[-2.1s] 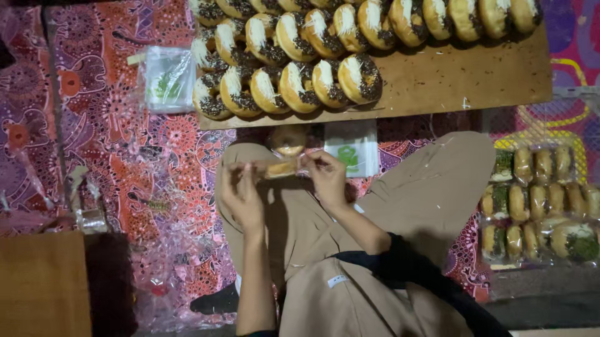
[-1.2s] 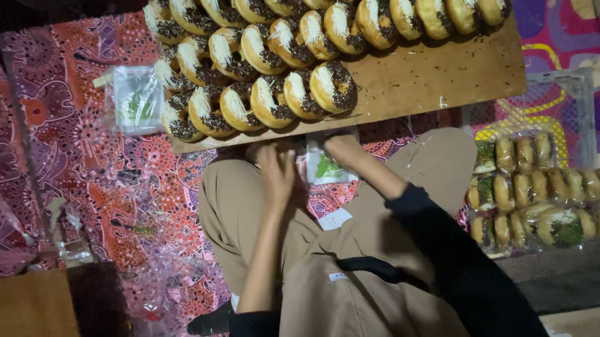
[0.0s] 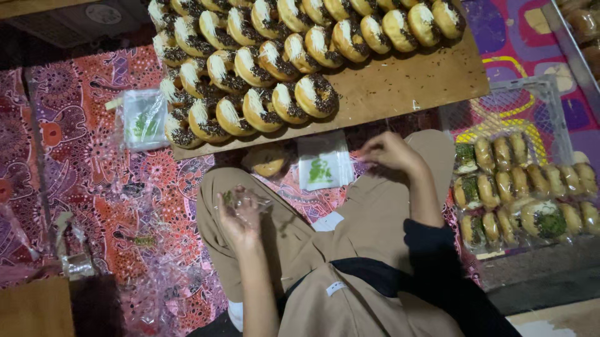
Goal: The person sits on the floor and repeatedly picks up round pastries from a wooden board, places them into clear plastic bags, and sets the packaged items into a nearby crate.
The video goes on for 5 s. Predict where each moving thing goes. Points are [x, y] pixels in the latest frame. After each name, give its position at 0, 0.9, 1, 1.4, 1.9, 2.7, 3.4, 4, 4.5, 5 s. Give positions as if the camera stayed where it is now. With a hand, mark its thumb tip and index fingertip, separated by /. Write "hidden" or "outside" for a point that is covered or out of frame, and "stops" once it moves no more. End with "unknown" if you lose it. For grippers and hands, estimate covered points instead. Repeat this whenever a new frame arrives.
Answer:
donut with cream and chocolate sprinkles: [316, 96] [354, 91] [353, 93] [295, 194] [266, 185] [331, 220] [281, 226] [260, 174] [259, 161] [259, 161]
clear plastic bag with green logo: [242, 203] [238, 195] [242, 181] [270, 188] [266, 185] [330, 214] [283, 221] [261, 175] [259, 158] [259, 158]
clear plastic bag with green logo: hidden hidden hidden hidden hidden hidden hidden hidden [324, 159] [342, 184]
left hand: [220, 195]/[229, 193] [213, 198]/[232, 181] [213, 189]/[234, 169] [238, 196]/[251, 162] [257, 194]/[268, 158] [326, 244]/[321, 241] [241, 190]/[243, 185] [247, 183]/[242, 188] [294, 174]/[275, 163] [352, 172]/[351, 171]
right hand: [363, 149]/[364, 141] [338, 111]/[378, 87] [336, 111]/[368, 89] [298, 214]/[307, 173] [309, 210]/[308, 184] [340, 232]/[334, 219] [312, 206]/[300, 174] [308, 172]/[314, 173] [316, 141]/[314, 125] [349, 195]/[346, 188]

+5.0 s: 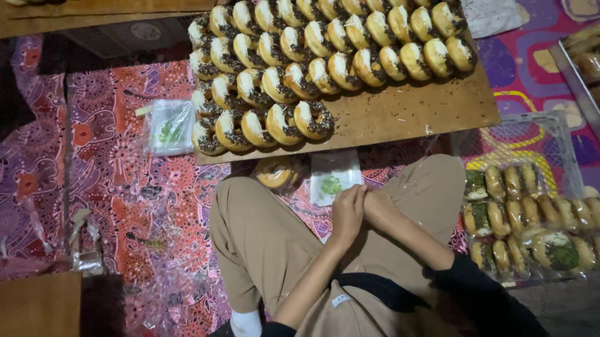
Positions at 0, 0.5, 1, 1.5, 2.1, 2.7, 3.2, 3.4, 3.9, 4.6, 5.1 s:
donut with cream and chocolate sprinkles: [313, 120] [313, 120] [313, 120] [313, 120] [313, 120] [325, 192] [283, 194] [308, 202] [344, 244] [277, 230] [262, 219]
clear plastic bag with green logo: [351, 198] [341, 199] [342, 204] [290, 185] [258, 212] [270, 188] [282, 189] [307, 197] [342, 231] [281, 226] [263, 221]
left hand: [361, 187]/[360, 187] [347, 189]/[348, 190] [351, 200]/[354, 198] [270, 175]/[278, 164] [234, 207]/[243, 196] [234, 193]/[257, 172] [269, 196]/[276, 163] [290, 206]/[290, 174] [325, 243]/[322, 234] [239, 206]/[239, 200] [245, 235]/[247, 239]
right hand: [356, 210]/[354, 203] [345, 217]/[346, 213] [341, 211]/[335, 197] [305, 203]/[302, 182] [355, 130]/[377, 101] [335, 204]/[356, 174] [314, 208]/[314, 181] [325, 199]/[323, 189] [354, 226]/[340, 210] [314, 209]/[306, 168] [288, 221]/[288, 223]

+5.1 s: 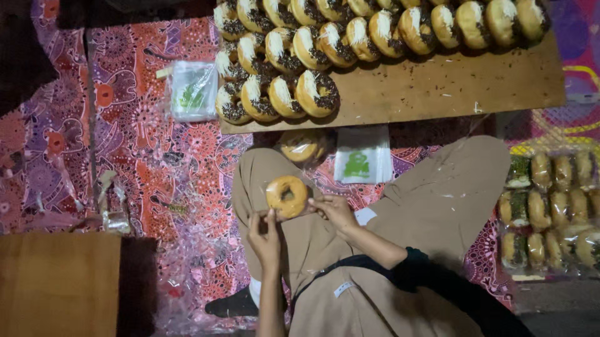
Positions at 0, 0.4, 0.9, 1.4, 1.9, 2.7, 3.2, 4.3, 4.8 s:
bagged donut: hidden hidden hidden [303, 227] [325, 230] hidden hidden hidden hidden
bagged donut: hidden hidden hidden [309, 240] [328, 246] hidden hidden hidden hidden
donut with cream and chocolate sprinkles: [300, 145] [301, 164] [302, 187] [303, 211] [339, 213] hidden hidden hidden hidden
donut with cream and chocolate sprinkles: [287, 197] [301, 145] [314, 150] [306, 190] [357, 194] hidden hidden hidden hidden
clear plastic bag with green logo: [300, 145] [300, 162] [300, 186] [301, 212] [328, 214] hidden hidden hidden hidden
clear plastic bag with green logo: [287, 197] [301, 148] [313, 154] [293, 195] [321, 197] hidden hidden hidden hidden
clear plastic bag with green logo: hidden hidden hidden hidden hidden hidden hidden [357, 168] [338, 174]
left hand: [269, 210]/[271, 214] [291, 146]/[279, 143] [313, 151]/[302, 139] [310, 267]/[285, 197] [316, 269]/[303, 208] [384, 213]/[382, 186] [393, 218]/[391, 195] [349, 160]/[339, 154] [314, 165]/[324, 147]
right hand: [311, 199]/[311, 200] [309, 149]/[321, 145] [317, 159]/[321, 153] [316, 261]/[315, 193] [331, 259]/[332, 201] outside outside [368, 169]/[367, 166] [329, 200]/[331, 164]

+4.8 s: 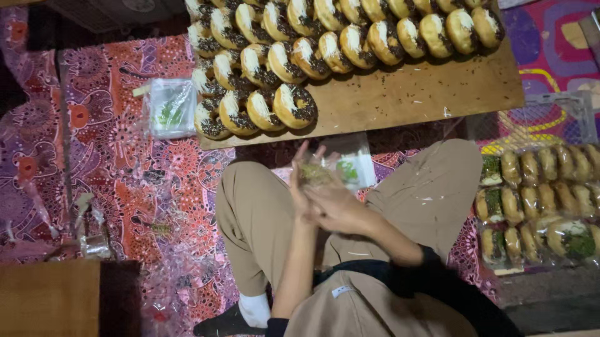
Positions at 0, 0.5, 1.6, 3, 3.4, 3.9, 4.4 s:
donut with cream and chocolate sprinkles: [294, 106] [323, 111] [294, 175] [314, 215] [298, 214] [278, 197] [265, 187]
clear plastic bag with green logo: [317, 175] [248, 195] [291, 175] [314, 217] [300, 211] [281, 195] [265, 187]
left hand: [293, 168]/[301, 150] [224, 189]/[236, 177] [264, 181]/[268, 145] [306, 231]/[303, 226] [267, 180]/[266, 187] [248, 160]/[247, 167] [249, 198]/[249, 205]
right hand: [310, 201]/[309, 166] [326, 130]/[346, 81] [303, 198]/[313, 159] [365, 167]/[370, 156] [310, 181]/[315, 185] [291, 152]/[290, 162] [300, 182]/[302, 186]

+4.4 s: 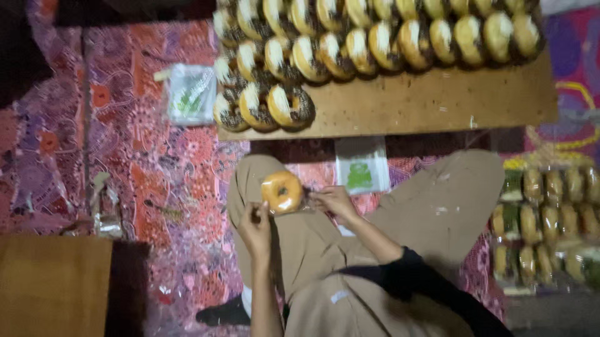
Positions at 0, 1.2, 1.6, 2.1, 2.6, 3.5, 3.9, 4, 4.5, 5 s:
donut with cream and chocolate sprinkles: [281, 192] hidden [314, 165] stops
donut with cream and chocolate sprinkles: [291, 106] [291, 106] [304, 120] [344, 110] [321, 194] [369, 244] [365, 215] [356, 212] [306, 218] [293, 196]
clear plastic bag with green logo: [281, 192] hidden [314, 165] stops
clear plastic bag with green logo: hidden [318, 178] [255, 192] [260, 181] [304, 187] [368, 240] [363, 214] [355, 211] [308, 216] [293, 196]
left hand: [265, 201]/[264, 208] [287, 174]/[301, 160] [227, 192]/[241, 178] [233, 183]/[252, 166] [274, 197]/[280, 163] [337, 214]/[338, 199] [358, 246]/[349, 234] [351, 241]/[345, 231] [278, 184]/[278, 186] [280, 199]/[277, 206]
right hand: [316, 192]/[318, 196] [319, 206]/[310, 175] [301, 137]/[328, 88] [331, 134]/[362, 102] [317, 214]/[334, 180] [372, 229]/[363, 216] [366, 245]/[362, 233] [369, 235]/[364, 222] [325, 198]/[325, 192] [334, 195]/[335, 194]

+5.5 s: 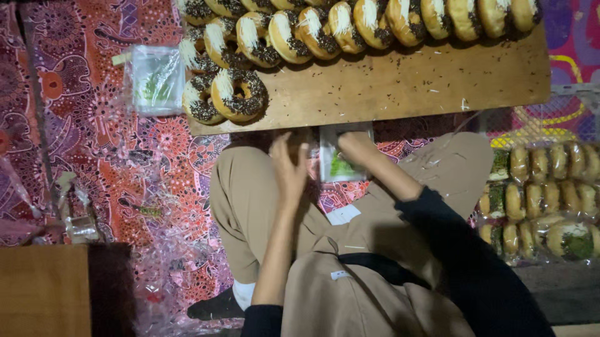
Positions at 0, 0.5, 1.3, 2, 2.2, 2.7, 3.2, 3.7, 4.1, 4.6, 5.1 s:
donut with cream and chocolate sprinkles: [238, 95] [238, 95] [238, 95] [302, 197] [299, 189] [293, 189] [370, 265] [326, 243] [294, 216] [277, 190] [294, 140]
clear plastic bag with green logo: [344, 159] [323, 173] [220, 190] [273, 180] [293, 186] [303, 197] [369, 262] [329, 248] [295, 216] [278, 190] [295, 140]
left hand: [305, 150]/[290, 136] [312, 173]/[307, 153] [178, 204]/[201, 171] [234, 193]/[248, 156] [257, 191]/[262, 149] [289, 210]/[292, 155] [352, 247]/[348, 238] [323, 264]/[319, 259] [254, 194]/[253, 193] [261, 196]/[258, 203] [276, 144]/[264, 138]
right hand: [339, 153]/[338, 147] [331, 192]/[318, 163] [321, 111]/[357, 72] [304, 215]/[343, 156] [308, 218]/[339, 154] [349, 211]/[371, 158] [383, 232]/[377, 202] [407, 180]/[408, 172] [309, 185]/[318, 191] [323, 183]/[320, 176] [326, 143]/[322, 135]

